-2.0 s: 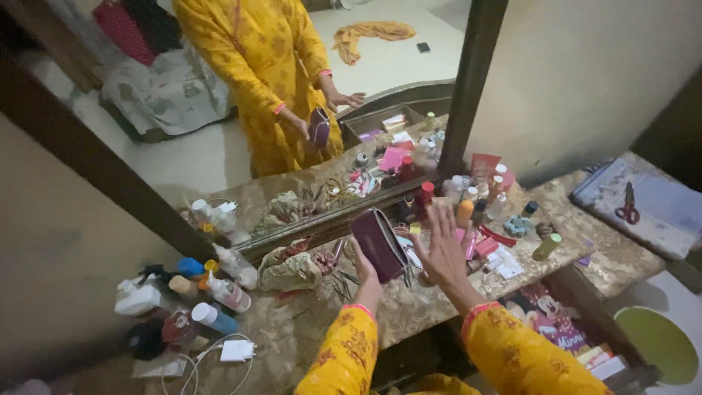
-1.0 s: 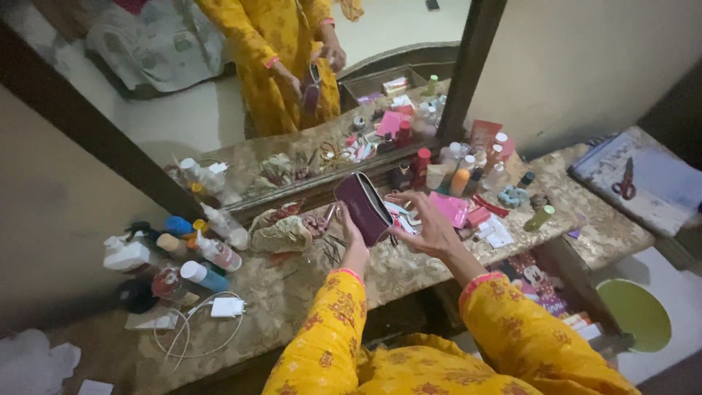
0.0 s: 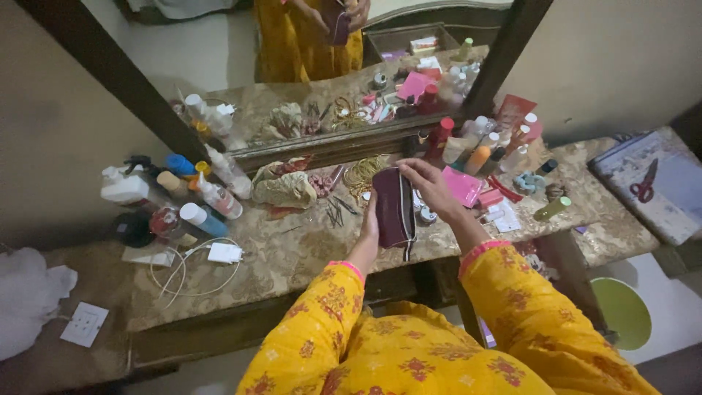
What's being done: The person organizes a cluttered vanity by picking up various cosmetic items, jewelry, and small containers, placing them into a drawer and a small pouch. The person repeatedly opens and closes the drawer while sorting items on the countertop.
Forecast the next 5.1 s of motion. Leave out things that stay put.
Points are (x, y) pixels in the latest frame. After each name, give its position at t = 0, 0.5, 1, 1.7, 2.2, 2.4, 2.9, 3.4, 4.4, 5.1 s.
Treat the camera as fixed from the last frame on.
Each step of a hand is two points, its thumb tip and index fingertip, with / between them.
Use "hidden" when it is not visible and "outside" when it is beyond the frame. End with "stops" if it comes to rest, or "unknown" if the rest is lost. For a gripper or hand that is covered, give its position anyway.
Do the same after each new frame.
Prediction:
purple zippered pouch: (393, 207) (400, 210) (407, 214) (422, 176) (436, 179) (418, 155) (430, 156) (483, 226) (498, 310) (516, 316)
left hand: (371, 192)/(384, 195) (379, 194)/(383, 199) (386, 198)/(394, 209) (416, 170)/(415, 141) (419, 130)/(422, 128) (387, 111)/(391, 109) (398, 127)/(395, 128) (465, 229)/(455, 218) (499, 287)/(487, 281) (492, 269)/(477, 233)
right hand: (404, 169)/(397, 166) (417, 171)/(412, 166) (419, 170)/(419, 172) (429, 169)/(424, 163) (453, 148)/(457, 143) (476, 150)/(482, 147) (451, 168)/(456, 158) (494, 246)/(493, 242) (495, 317)/(533, 324) (520, 279)/(536, 256)

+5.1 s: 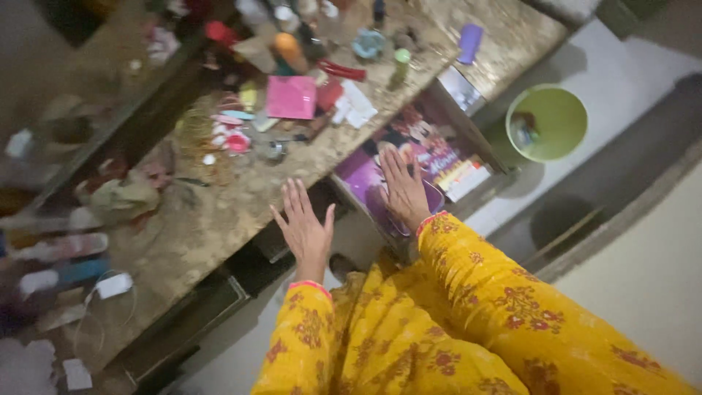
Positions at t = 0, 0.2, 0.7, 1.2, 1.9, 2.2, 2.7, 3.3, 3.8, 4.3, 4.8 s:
small white cap: (208, 159) (208, 159) (208, 159) (208, 159) hidden hidden hidden (390, 148) (483, 122) (498, 87) (517, 83)
left hand: (332, 206)/(295, 182) (274, 205)/(220, 186) (216, 247)/(167, 236) (203, 237)/(162, 220) (183, 182)/(193, 177) (212, 162)/(226, 158) (244, 165)/(255, 156) (353, 157)/(372, 149) (435, 107)/(451, 103) (454, 92)/(466, 84) (461, 88)/(468, 76)
right hand: (379, 187)/(385, 155) (327, 172)/(334, 132) (248, 218)/(237, 190) (224, 202)/(217, 180) (178, 190)/(180, 173) (197, 180)/(196, 170) (270, 156)/(265, 153) (407, 162)/(410, 145) (497, 114)/(480, 108) (521, 78)/(494, 79) (539, 70)/(511, 72)

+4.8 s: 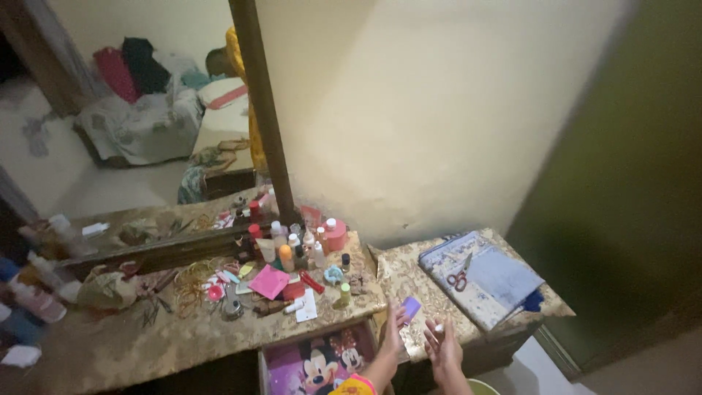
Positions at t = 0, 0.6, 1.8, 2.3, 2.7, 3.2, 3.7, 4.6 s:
flat pink square packet: (269, 281) (269, 281) (269, 281) (269, 281) (269, 281) (269, 281) (263, 264) (307, 338)
small white cap: (439, 327) outside hidden hidden hidden hidden hidden hidden
left hand: (388, 301)/(403, 305) (405, 307)/(417, 321) (303, 330)/(267, 301) (195, 362)/(161, 334) (180, 373)/(154, 347) (159, 341)/(140, 318) (200, 301)/(204, 299) (278, 338)/(284, 334)
right hand: (448, 317)/(434, 316) outside (389, 325)/(409, 297) (282, 349)/(303, 315) (250, 342)/(264, 319) (250, 308)/(267, 296) (233, 300)/(263, 280) (307, 353)/(321, 347)

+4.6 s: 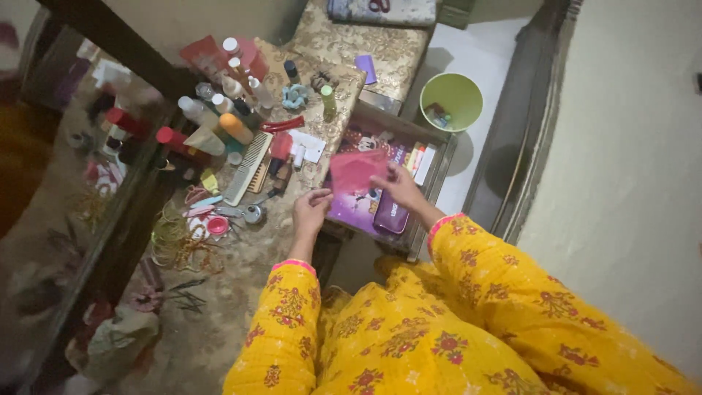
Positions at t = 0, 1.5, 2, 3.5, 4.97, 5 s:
flat pink square packet: (359, 171) (331, 206) stops
bunch of black hairpins: (189, 300) (189, 300) (189, 300) hidden (200, 316) (197, 316)
left hand: (330, 198)/(328, 191) (308, 225)/(269, 219) (266, 303)/(226, 310) (185, 339)/(183, 336) (194, 318)/(204, 306) (193, 316)/(204, 304)
right hand: (374, 179)/(374, 165) (356, 176)/(357, 148) (272, 274)/(247, 253) (179, 304)/(189, 298) (185, 311)/(198, 298) (182, 315)/(194, 303)

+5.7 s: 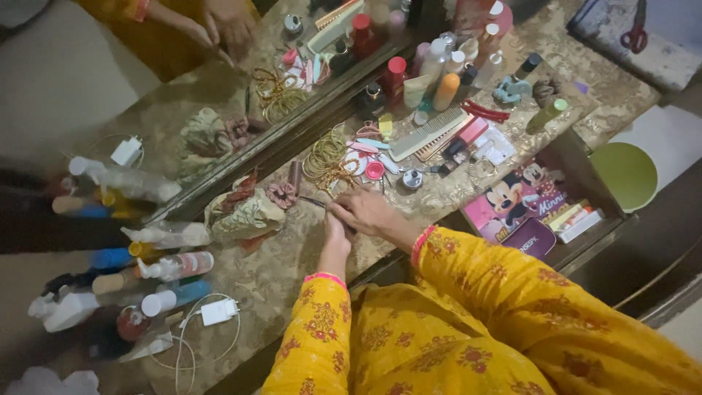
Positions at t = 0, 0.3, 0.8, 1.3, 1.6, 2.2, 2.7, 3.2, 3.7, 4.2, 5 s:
small round pink lid: (374, 170) (374, 170) (375, 168) (391, 184) (400, 193) (419, 211) (556, 229) (604, 177) (604, 177) hidden hidden
bunch of black hairpins: (346, 225) (336, 221) (321, 223) (327, 224) (320, 242) (406, 215) (568, 231) (646, 203) (567, 162) (424, 263) (319, 262)
left hand: (329, 202)/(345, 198) (327, 207)/(336, 218) (313, 212)/(319, 221) (319, 210)/(327, 216) (311, 225)/(323, 235) (397, 194)/(405, 200) (555, 207)/(559, 211) (621, 180)/(624, 184) (559, 137)/(565, 141) (417, 231)/(414, 215) (297, 236)/(306, 230)
right hand: (332, 208)/(337, 204) (353, 191)/(358, 173) (379, 164)/(381, 159) (367, 222)/(376, 223) (366, 241)/(384, 240) (428, 224)/(428, 227) (626, 231)/(614, 229) (669, 199)/(665, 205) (693, 178)/outside (531, 266)/(573, 232) (395, 219)/(390, 199)

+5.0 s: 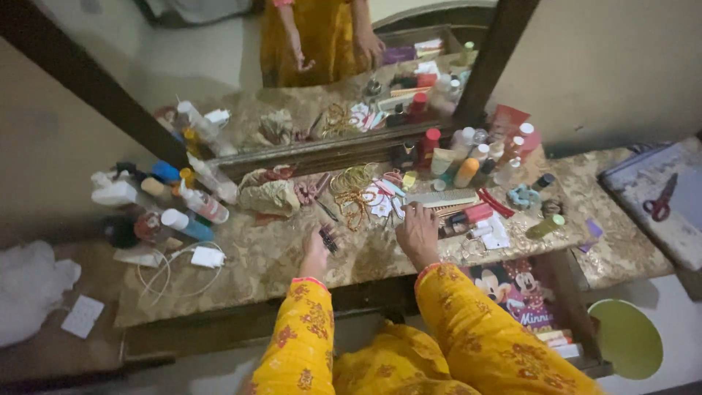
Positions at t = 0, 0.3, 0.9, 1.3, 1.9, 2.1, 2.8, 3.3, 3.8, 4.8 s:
bunch of black hairpins: (328, 238) (322, 233) (315, 230) (326, 226) (352, 219) (338, 227) (366, 223) (375, 213) (366, 211) (337, 220)
single black hairpin: hidden hidden hidden hidden (396, 200) (393, 200) (382, 202) (378, 213) hidden hidden
left hand: (320, 217)/(329, 216) (315, 211)/(326, 216) (312, 210)/(320, 214) (325, 206)/(334, 210) (347, 199)/(355, 206) (333, 206)/(342, 210) (362, 205)/(369, 209) (369, 201)/(380, 202) (362, 193)/(365, 194) (335, 204)/(335, 210)
right hand: (402, 226)/(404, 209) (384, 220)/(383, 209) (371, 216)/(378, 215) (356, 211)/(365, 215) (388, 212)/(408, 208) (387, 212)/(400, 210) (380, 201)/(385, 207) (382, 202)/(381, 200) (398, 202)/(399, 193) (385, 187)/(390, 189)

